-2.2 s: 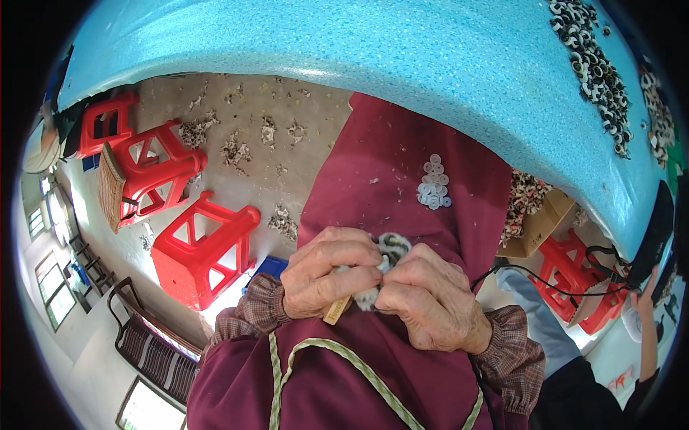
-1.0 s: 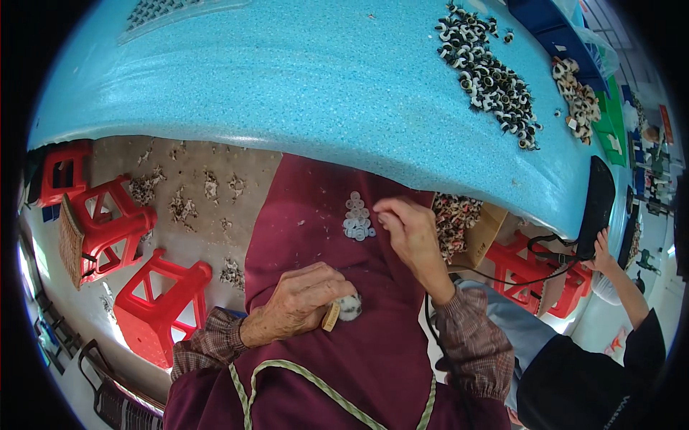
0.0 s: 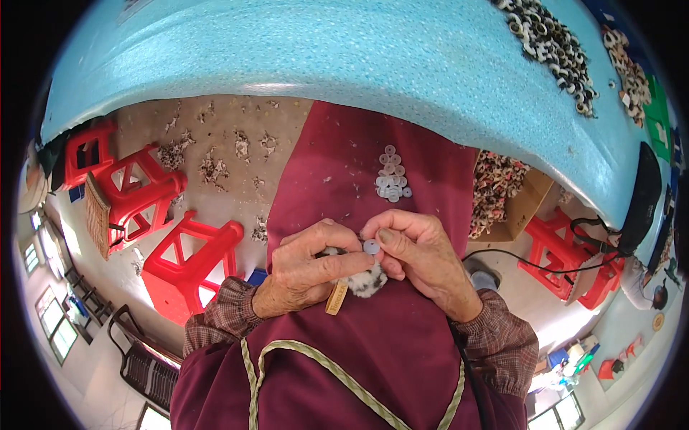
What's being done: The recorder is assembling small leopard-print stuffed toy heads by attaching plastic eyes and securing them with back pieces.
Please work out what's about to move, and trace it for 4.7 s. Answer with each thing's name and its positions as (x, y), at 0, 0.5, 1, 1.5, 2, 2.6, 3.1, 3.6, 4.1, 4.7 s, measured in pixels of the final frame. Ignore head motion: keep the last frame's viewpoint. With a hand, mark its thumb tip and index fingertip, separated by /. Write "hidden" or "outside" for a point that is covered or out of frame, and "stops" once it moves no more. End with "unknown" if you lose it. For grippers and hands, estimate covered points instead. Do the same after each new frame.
leopard-print plush toy with tan loop: (361, 277) (362, 272) (360, 261) (355, 256) (355, 259) (370, 242) (376, 248) (369, 240) (371, 251) (368, 247)
left hand: (346, 263)/(368, 259) (354, 271)/(361, 254) (359, 252)/(363, 222) (365, 255)/(365, 232) (365, 265)/(364, 238) (346, 235)/(368, 227) (367, 237)/(386, 232) (351, 215)/(372, 223) (359, 257)/(375, 239) (345, 224)/(372, 236)
right hand: (379, 229)/(363, 235) (372, 247)/(362, 243) (373, 244)/(365, 236) (372, 258)/(382, 247) (372, 265)/(384, 250) (383, 221)/(384, 212) (396, 218)/(387, 218) (386, 205)/(377, 200) (374, 223)/(372, 221) (377, 213)/(376, 214)

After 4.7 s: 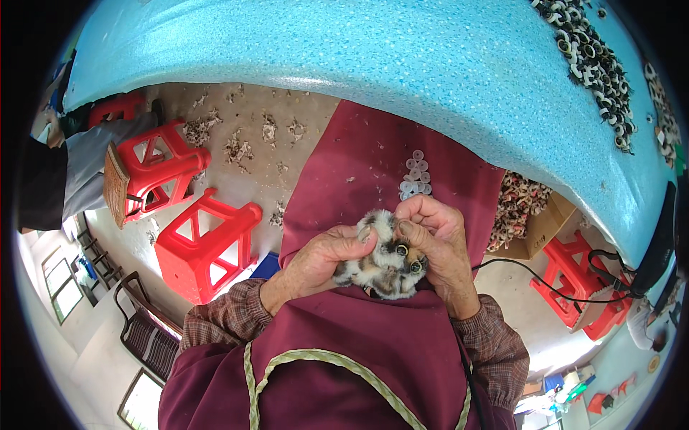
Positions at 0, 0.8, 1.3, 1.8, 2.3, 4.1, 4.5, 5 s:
leopard-print plush toy with tan loop: (383, 256) (382, 257) (383, 255) (326, 217) (326, 216) (359, 222) (367, 227) (368, 235)
left hand: (362, 230)/(388, 244) (363, 227)/(390, 239) (370, 232)/(393, 235) (303, 223)/(325, 199) (303, 208)/(323, 186) (349, 193)/(371, 201) (368, 218)/(374, 217) (366, 255)/(369, 223)
right hand: (397, 223)/(396, 223) (397, 225)/(398, 222) (406, 220)/(405, 217) (426, 238)/(426, 232) (632, 174)/(638, 161) (389, 231)/(388, 214) (388, 230)/(387, 217) (394, 241)/(392, 236)

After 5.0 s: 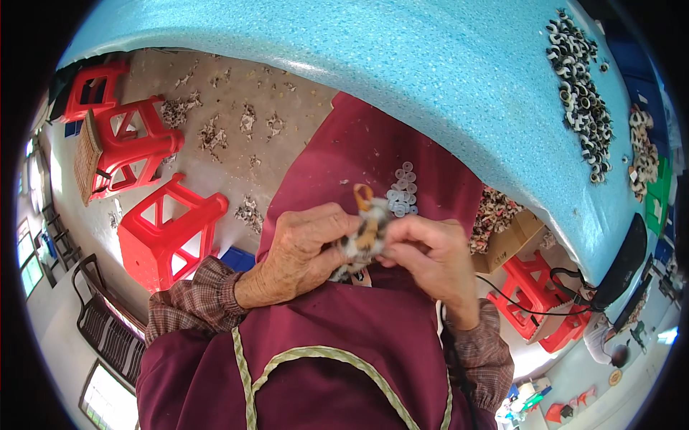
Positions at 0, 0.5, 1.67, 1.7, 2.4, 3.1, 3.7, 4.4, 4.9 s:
leopard-print plush toy with tan loop: (363, 236) (345, 270) (342, 292) (343, 289) (360, 293) (354, 296) (347, 270) (379, 262) (410, 278)
translucent plastic backing washer: hidden hidden hidden hidden (405, 172) (348, 270) hidden hidden hidden
left hand: (358, 256)/(366, 226) (335, 289)/(345, 279) (337, 275)/(341, 267) (337, 278)/(341, 271) (326, 283)/(350, 282) (330, 291)/(348, 286) (327, 255)/(331, 224) (345, 243)/(354, 232) (370, 251)/(392, 238)
right hand: (386, 244)/(386, 239) (373, 302)/(374, 284) (362, 306)/(364, 290) (367, 304)/(366, 290) (412, 168)/(411, 160) (358, 271)/(351, 262) (343, 245)/(350, 240) (358, 268)/(356, 256) (403, 257)/(403, 245)

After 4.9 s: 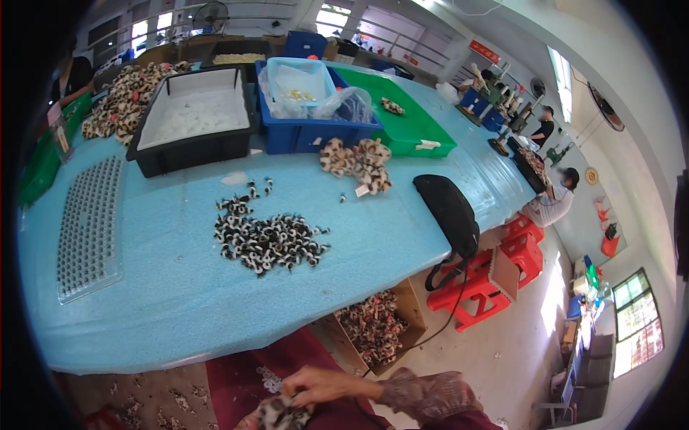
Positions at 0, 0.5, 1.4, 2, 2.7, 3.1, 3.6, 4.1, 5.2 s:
leopard-print plush toy with tan loop: (283, 414) (385, 108) (366, 117) hidden hidden hidden hidden hidden hidden
leopard-print plush toy with pink patch: (372, 178) (372, 178) (357, 229) (267, 386) (261, 393) (267, 400) (267, 406) (268, 415) (265, 416)
left hand: (260, 418)/(272, 404) (257, 412)/(267, 408) (254, 403)/(265, 394) (269, 389)/(257, 365) (277, 409)/(253, 390) (265, 407)/(262, 406) (273, 411)/(258, 398) (267, 418)/(260, 406) (275, 421)/(268, 409)
right hand: (294, 406)/(291, 401) (393, 159)/(388, 156) (392, 229)/(398, 223) (275, 381)/(269, 363) (270, 396)/(263, 384) (273, 398)/(270, 391) (267, 399)/(270, 392) (275, 410)/(273, 402) (279, 421)/(271, 405)

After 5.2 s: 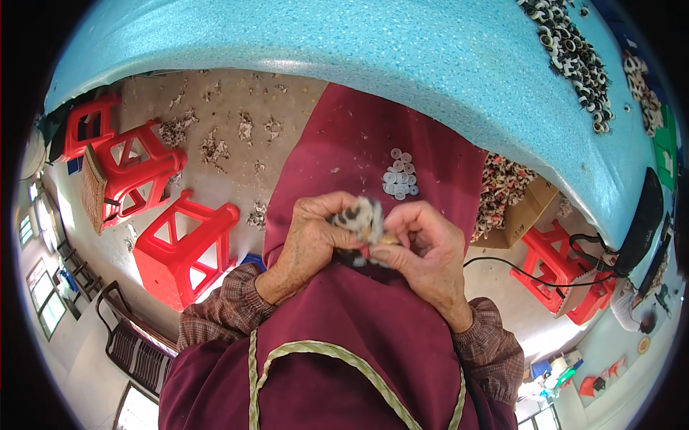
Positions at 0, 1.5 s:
left hand: (363, 238)/(368, 215) (362, 221)/(351, 217)
right hand: (375, 246)/(385, 220) (359, 265)/(367, 258)

